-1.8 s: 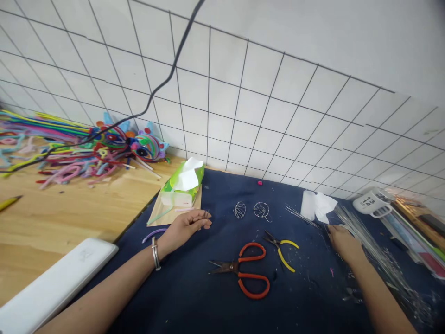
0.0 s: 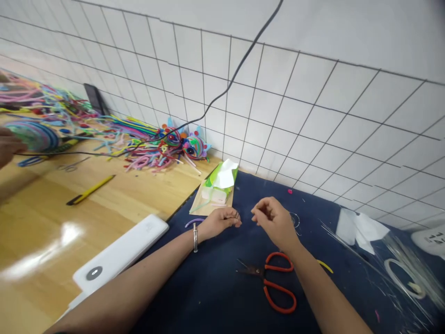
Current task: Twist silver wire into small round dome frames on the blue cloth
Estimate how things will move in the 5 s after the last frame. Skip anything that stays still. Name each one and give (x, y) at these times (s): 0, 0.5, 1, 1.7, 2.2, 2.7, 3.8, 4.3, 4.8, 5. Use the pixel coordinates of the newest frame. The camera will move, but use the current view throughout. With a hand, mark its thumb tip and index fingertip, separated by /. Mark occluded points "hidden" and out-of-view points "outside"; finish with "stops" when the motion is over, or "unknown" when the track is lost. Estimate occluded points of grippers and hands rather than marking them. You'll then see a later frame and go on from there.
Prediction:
red-handled scissors: (269, 276) (269, 276) (269, 276) (269, 276) (269, 276) (269, 276) (274, 251) (262, 246) stops
bunch of short silver wires: (238, 219) (223, 197) (223, 202) (223, 203) (225, 203) (223, 204) (238, 219) (240, 230) stops
long silver wire: hidden (286, 219) (245, 158) (237, 162) (239, 157) (229, 171) (247, 187) (271, 202) (274, 205) (276, 206)
left hand: (239, 221)/(238, 223) (225, 201)/(226, 203) (225, 208)/(225, 208) (224, 209)/(226, 208) (225, 209)/(226, 207) (225, 209)/(218, 210) (240, 225)/(238, 228) (243, 235)/(246, 236) (243, 236)/(248, 237) (242, 239)/(248, 240)
right hand: (258, 212)/(257, 210) (246, 201)/(242, 201) (232, 192)/(229, 191) (227, 192)/(224, 193) (227, 193)/(224, 193) (258, 234)/(253, 232) (278, 253)/(269, 238) (255, 245)/(257, 234) (253, 247)/(256, 236) (256, 246)/(256, 239)

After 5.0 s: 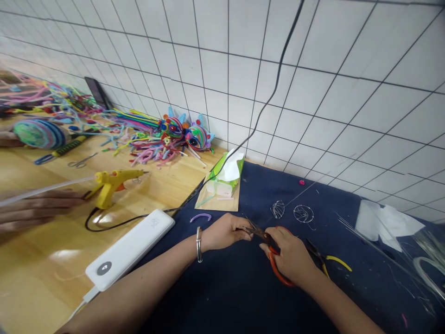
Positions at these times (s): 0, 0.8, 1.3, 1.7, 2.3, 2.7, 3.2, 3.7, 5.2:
red-handled scissors: (271, 246) (270, 259) (270, 260) (279, 274) (280, 281) (280, 281) (280, 281) (280, 281) (284, 252)
bunch of short silver wires: (248, 230) (248, 241) (244, 240) (241, 211) (229, 200) (236, 206) (246, 220) (227, 194) (253, 233)
long silver wire: (289, 201) (286, 209) (271, 206) (271, 206) (274, 198) (262, 198) (245, 194) hidden hidden
left hand: (250, 237)/(257, 238) (251, 254)/(252, 252) (244, 254)/(246, 251) (241, 217)/(242, 218) (234, 205)/(228, 208) (240, 212)/(236, 213) (247, 225)/(244, 224) (229, 200)/(227, 203) (252, 239)/(253, 243)
right hand: (266, 245)/(266, 237) (274, 258)/(265, 248) (276, 260)/(266, 255) (288, 290)/(275, 260) (261, 224)/(268, 226) (262, 222)/(265, 232) (253, 233)/(250, 236) (262, 240)/(260, 244) (291, 259)/(278, 241)

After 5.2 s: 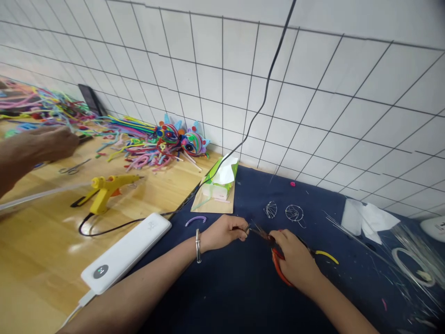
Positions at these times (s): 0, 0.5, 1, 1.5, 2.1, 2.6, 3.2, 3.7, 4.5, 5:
red-handled scissors: (275, 247) (270, 245) (268, 245) (266, 253) (281, 264) (288, 290) (288, 290) hidden hidden hidden
bunch of short silver wires: (247, 230) (247, 231) (246, 232) (245, 237) (239, 226) (251, 227) (248, 216) stops
long silver wire: hidden hidden hidden (276, 208) (263, 201) stops
left hand: (246, 235)/(247, 239) (245, 237)/(248, 240) (245, 239)/(251, 240) (243, 245)/(247, 249) (239, 235)/(237, 237) (253, 235)/(254, 234) (250, 224)/(250, 227) stops
right hand: (281, 252)/(270, 237) (271, 246)/(265, 235) (269, 247)/(264, 238) (272, 255)/(262, 245) (282, 267)/(276, 255) (280, 252)/(273, 253) (251, 217)/(249, 218) (253, 217)/(251, 219) stops

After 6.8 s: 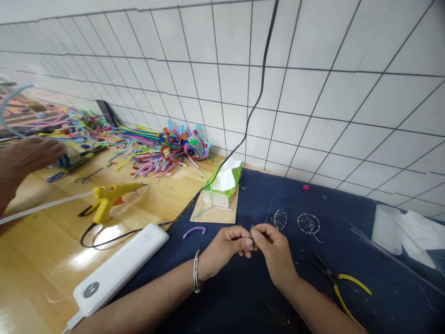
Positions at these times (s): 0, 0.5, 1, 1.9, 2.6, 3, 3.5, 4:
bunch of short silver wires: (252, 233) (252, 233) (252, 233) (249, 235) (246, 235) (248, 233) (227, 209) (224, 211)
left hand: (254, 240)/(253, 247) (253, 240)/(253, 247) (253, 241)/(253, 246) (250, 236)/(250, 243) (242, 239)/(243, 237) (242, 239)/(242, 239) (228, 215)/(228, 216) (227, 217)/(223, 220)
right hand: (256, 233)/(254, 234) (257, 233)/(255, 234) (256, 233)/(255, 235) (258, 231)/(256, 233) (259, 230)/(256, 233) (264, 226)/(261, 228) (258, 231)/(255, 234) (256, 233)/(253, 236)

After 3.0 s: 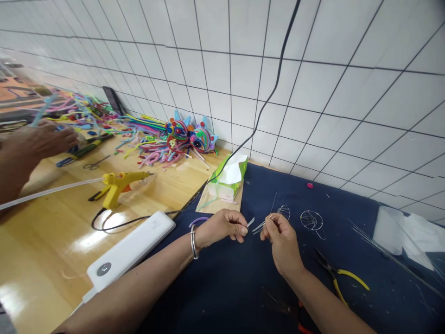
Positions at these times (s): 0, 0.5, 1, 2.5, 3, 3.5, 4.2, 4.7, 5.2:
bunch of short silver wires: (254, 225) (234, 201) (231, 203) (251, 234) (252, 232) (250, 230) (249, 234) stops
left hand: (249, 231)/(247, 231) (235, 207)/(234, 208) (233, 210)/(229, 212) (250, 236)/(249, 237) (251, 236)/(249, 236) (246, 237)/(244, 238) (250, 233)/(248, 233) (254, 243)/(251, 240) (254, 240)/(255, 241)
right hand: (271, 220)/(267, 222) (265, 224)/(261, 226) (262, 226)/(259, 228) (257, 227)/(256, 231) (259, 227)/(259, 231) (264, 222)/(262, 226) (258, 227)/(257, 231) (257, 231)/(255, 233) (259, 231)/(252, 225)

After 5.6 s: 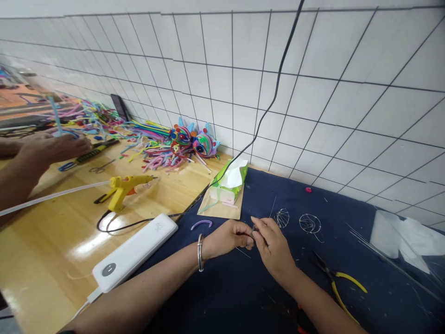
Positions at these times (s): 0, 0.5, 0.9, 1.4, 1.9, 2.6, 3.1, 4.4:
bunch of short silver wires: (252, 233) (239, 213) (233, 209) (232, 209) (233, 208) (235, 210) (235, 209) (255, 231)
short silver wire piece: (243, 253) (243, 253) (243, 253) (241, 252) (291, 228) (330, 209) (328, 213) (328, 213)
left hand: (254, 241)/(256, 245) (240, 217)/(242, 217) (234, 215)/(233, 217) (234, 215)/(230, 219) (235, 214)/(233, 219) (237, 215)/(234, 220) (237, 214)/(232, 220) (257, 246)/(256, 248)
right hand: (259, 233)/(251, 217) (257, 234)/(253, 235) (247, 254)/(248, 256) (253, 254)/(250, 258) (283, 231)/(272, 227) (335, 216)/(333, 213) (344, 207)/(341, 207) (257, 234)/(258, 235)

